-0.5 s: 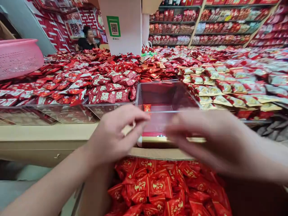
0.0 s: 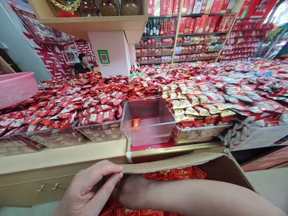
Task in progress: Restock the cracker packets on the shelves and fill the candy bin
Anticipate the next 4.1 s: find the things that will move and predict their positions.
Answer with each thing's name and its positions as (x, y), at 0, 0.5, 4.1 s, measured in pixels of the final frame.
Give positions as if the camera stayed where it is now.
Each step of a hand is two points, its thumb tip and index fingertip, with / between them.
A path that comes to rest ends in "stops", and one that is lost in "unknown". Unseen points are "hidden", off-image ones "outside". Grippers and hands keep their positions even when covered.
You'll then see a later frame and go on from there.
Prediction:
red candy packet with gold lettering: hidden (140, 167) (144, 122)
left hand: (115, 179)/(122, 172) (138, 177)/(146, 153) (145, 199)/(153, 185)
right hand: (114, 199)/(111, 195) (142, 156)/(144, 160) (158, 201)/(152, 188)

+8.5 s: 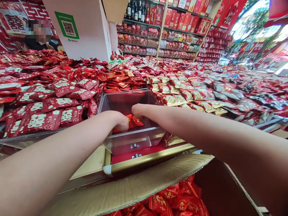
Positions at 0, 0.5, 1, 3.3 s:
right hand: (143, 120)/(142, 120) (136, 94)/(132, 93) (151, 210)/(147, 209) outside

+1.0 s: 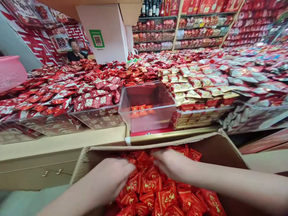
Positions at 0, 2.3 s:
left hand: (126, 179)/(132, 184) (154, 171)/(155, 170)
right hand: (157, 164)/(154, 165) (173, 174)/(167, 172)

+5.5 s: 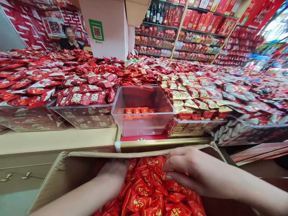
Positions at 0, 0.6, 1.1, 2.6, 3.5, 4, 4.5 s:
red candy packet with gold lettering: hidden hidden (160, 160) hidden (129, 125) stops
right hand: (170, 175)/(169, 182) (169, 190)/(158, 171) (164, 176)/(157, 166) unknown

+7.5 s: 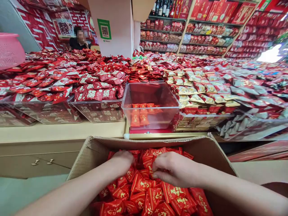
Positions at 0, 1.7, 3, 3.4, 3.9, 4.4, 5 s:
red candy packet with gold lettering: hidden hidden hidden (149, 163) (151, 157) (143, 147) (160, 116)
left hand: (138, 162)/(135, 163) (146, 172)/(147, 177) unknown
right hand: (156, 176)/(157, 179) (153, 114)/(160, 114) (165, 165)/(166, 170) (157, 168)/(151, 152) (157, 159)/(158, 158) (165, 162)/(149, 150) (162, 115)/(162, 115)

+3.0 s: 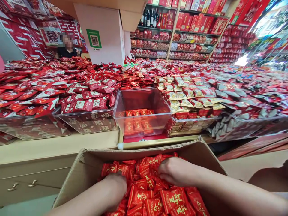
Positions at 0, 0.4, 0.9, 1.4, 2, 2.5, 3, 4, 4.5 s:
red candy packet with gold lettering: hidden (144, 176) (146, 169) (137, 160) (153, 123) stops
right hand: (162, 176)/(163, 181) (152, 181)/(147, 163) (152, 172)/(153, 169) (158, 177)/(142, 164) (155, 123)/(155, 122) (153, 133)/(158, 130) (144, 125)/(143, 124) (140, 103)/(136, 104) (154, 177)/(152, 171)

